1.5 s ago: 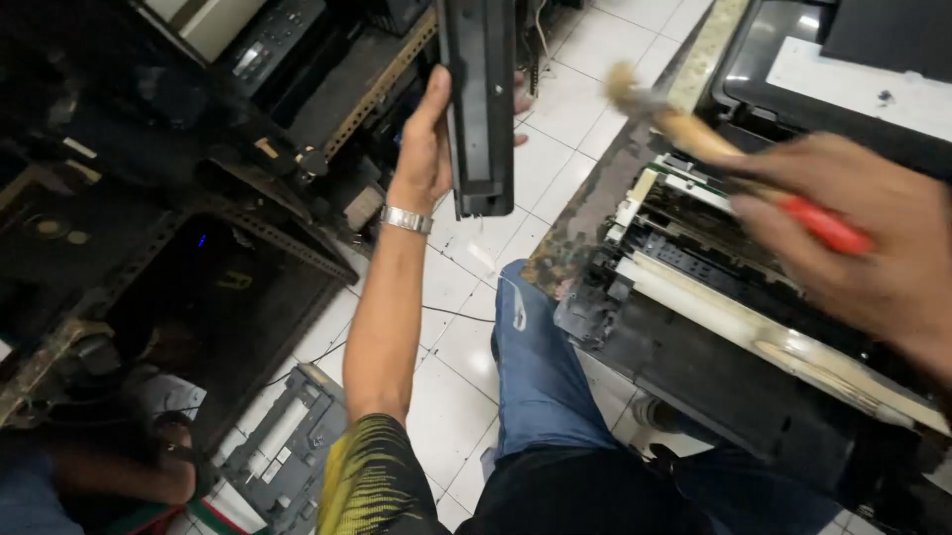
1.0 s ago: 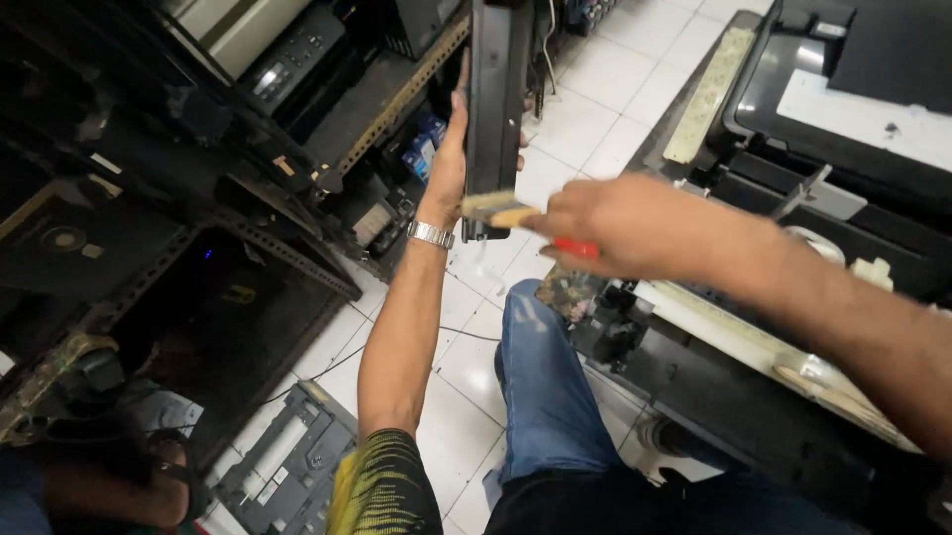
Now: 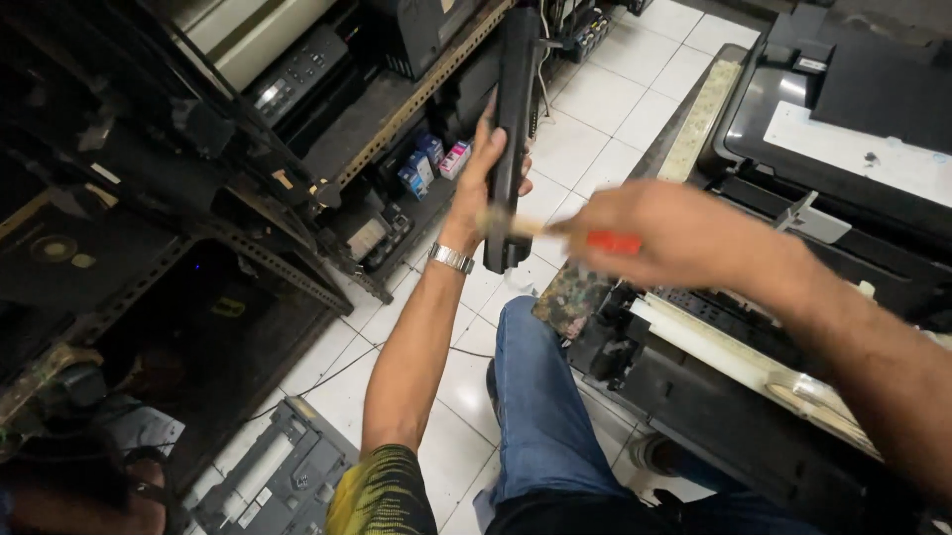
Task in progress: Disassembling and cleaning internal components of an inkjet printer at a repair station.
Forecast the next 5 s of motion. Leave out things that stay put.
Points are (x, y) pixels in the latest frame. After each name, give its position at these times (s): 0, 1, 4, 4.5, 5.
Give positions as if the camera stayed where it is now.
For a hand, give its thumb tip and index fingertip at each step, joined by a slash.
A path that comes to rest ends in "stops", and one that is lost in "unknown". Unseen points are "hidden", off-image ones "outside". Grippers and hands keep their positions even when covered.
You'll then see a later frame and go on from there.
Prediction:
black Epson control panel: (512, 134) (501, 129) hidden hidden (594, 186)
paintbrush with red-tipped handle: (550, 230) (566, 265) outside outside outside
left hand: (501, 133)/(497, 94) (479, 105)/(479, 100) unknown
right hand: (575, 258)/(566, 251) (587, 288)/(584, 288) outside outside outside

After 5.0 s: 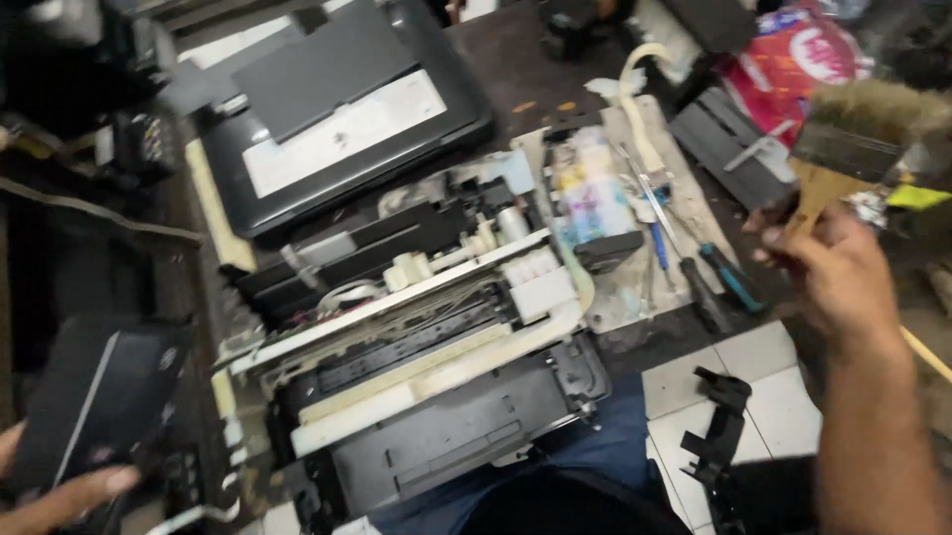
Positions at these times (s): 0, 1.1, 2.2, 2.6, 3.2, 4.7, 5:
black Epson control panel: (97, 431) (68, 435) (218, 321) (228, 315) (241, 327) (475, 328) (476, 316)
paintbrush with red-tipped handle: (826, 181) (530, 92) stops
white ribbon cable: (201, 514) (64, 534) hidden hidden hidden (239, 431) (254, 410)
left hand: (125, 478)/(111, 423) (122, 474)/(105, 437) (256, 372)/(226, 291) (253, 357)/(249, 276) (271, 385)/(264, 294) outside outside
right hand: (767, 236)/(775, 212) (576, 192)/(541, 168) outside outside outside (573, 324)/(562, 257) (571, 310)/(569, 268)

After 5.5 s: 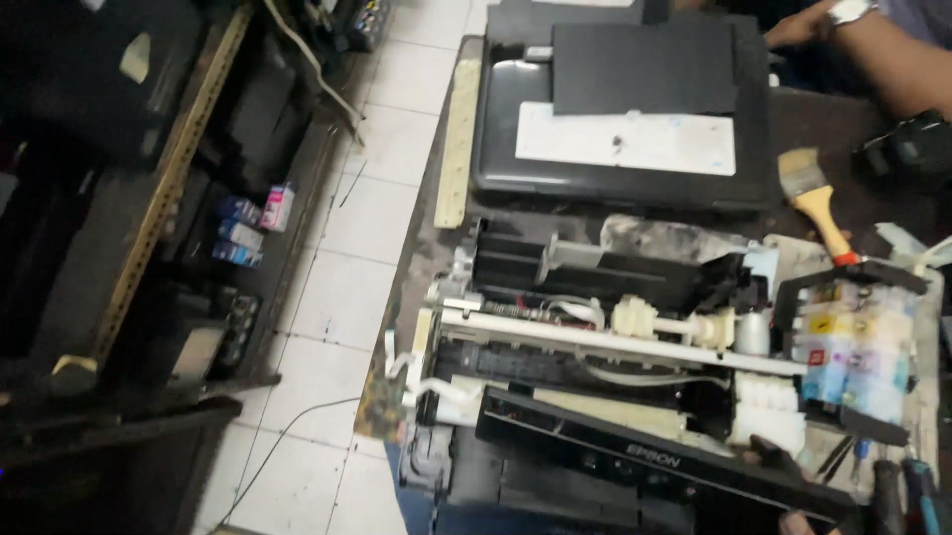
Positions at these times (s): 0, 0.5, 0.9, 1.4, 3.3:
black Epson control panel: (661, 415) (653, 411) (655, 405) (686, 422) outside
white ribbon cable: (424, 356) (431, 347) (425, 350) (446, 362) outside
left hand: (455, 521)/(462, 501) outside/(436, 534) outside/(360, 527) outside outside

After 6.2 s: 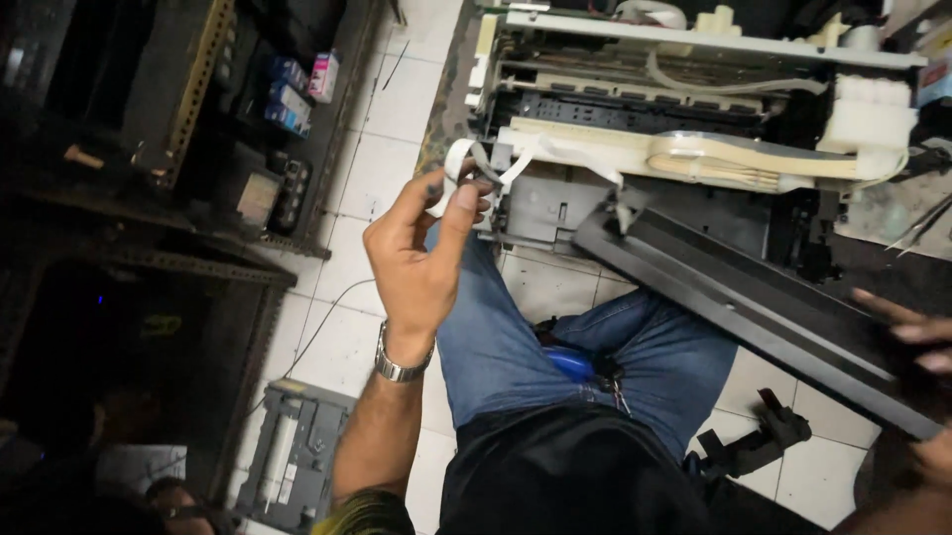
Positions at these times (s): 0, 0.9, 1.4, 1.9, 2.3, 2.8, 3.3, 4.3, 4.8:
black Epson control panel: (759, 312) (687, 312) (688, 315) (681, 331) (681, 319) (673, 317) (665, 325) (690, 322) (694, 336)
white ribbon cable: (518, 160) (450, 146) (452, 186) (499, 197) (533, 218) (520, 244) (521, 258) (519, 239) (501, 214)
left hand: (469, 192)/(461, 165) (403, 151)/(405, 145) (412, 183)/(398, 173) (486, 222)/(470, 171) (524, 220)/(514, 215) (506, 211)/(496, 219) (508, 242)/(497, 237) (531, 194)/(520, 199) (482, 291)/(494, 269)
right hand: (898, 403)/(924, 371) (778, 374)/(817, 320) (770, 381)/(805, 327) (769, 386)/(803, 335) (757, 382)/(803, 332) (757, 376)/(785, 321) (748, 375)/(784, 330) (782, 359)/(803, 315) (803, 351)/(820, 317)

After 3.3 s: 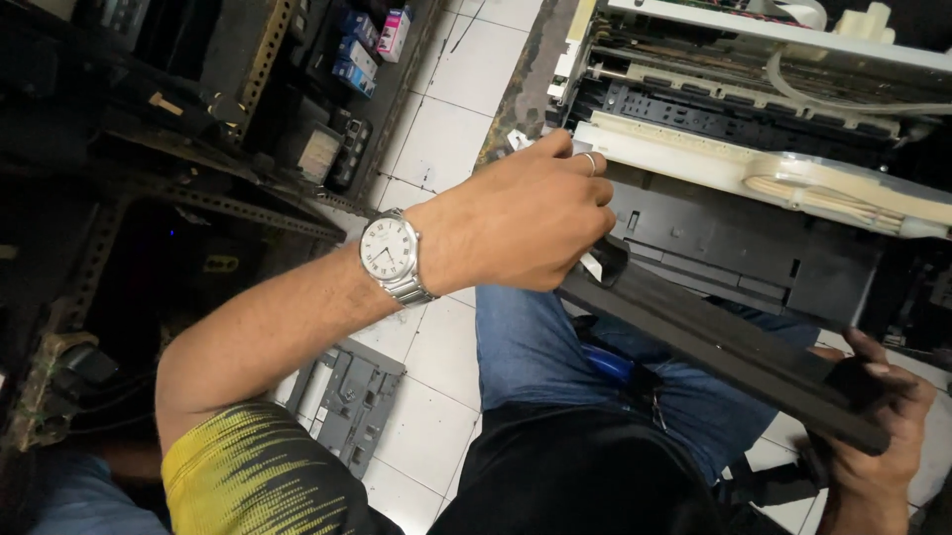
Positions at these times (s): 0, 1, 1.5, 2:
black Epson control panel: (729, 349) (759, 350) (758, 364) (768, 365)
white ribbon cable: (589, 263) (593, 245) (564, 202) (564, 196)
left hand: (578, 244)/(566, 236) (615, 199)/(601, 201) (542, 293)/(557, 270) (595, 265)/(618, 247)
right hand: (817, 420)/(873, 380) (863, 411)/(899, 366) (889, 404)/(919, 371) (855, 424)/(915, 388)

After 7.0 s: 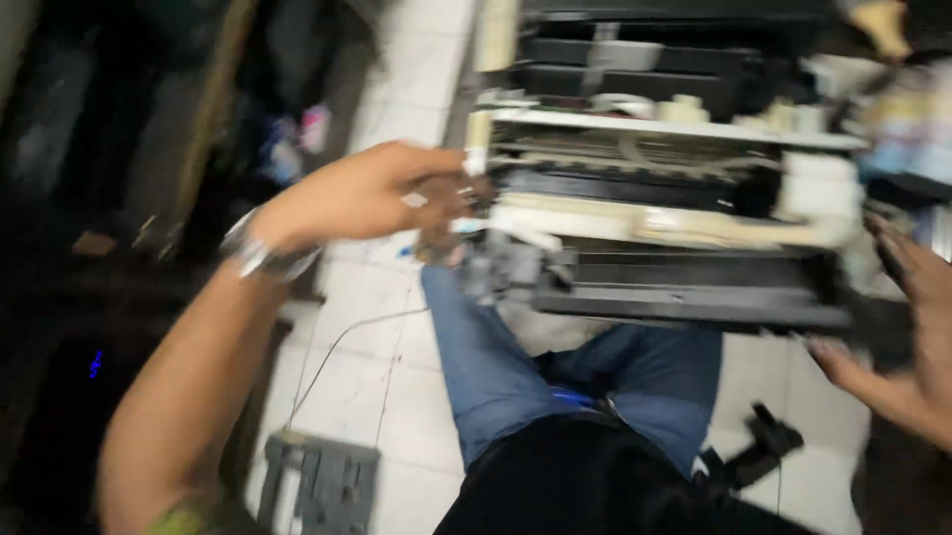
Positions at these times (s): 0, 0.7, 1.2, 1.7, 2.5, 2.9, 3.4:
white ribbon cable: (498, 226) (536, 219) (518, 248) (508, 255) (516, 309) (528, 315) (540, 306)
crumpled white tissue: hidden hidden outside (795, 327) (548, 320) (558, 318) (539, 339)
left hand: (456, 209)/(477, 200) (504, 225)/(513, 222) (533, 235)/(542, 232) (507, 238)/(539, 232) (472, 338)/(547, 282) (491, 348)/(561, 284) (496, 356)/(570, 273)
right hand: (819, 347)/(876, 224) outside outside (760, 366)/(784, 332) (557, 308)/(548, 293) (570, 304)/(561, 290) (542, 353)/(527, 315)

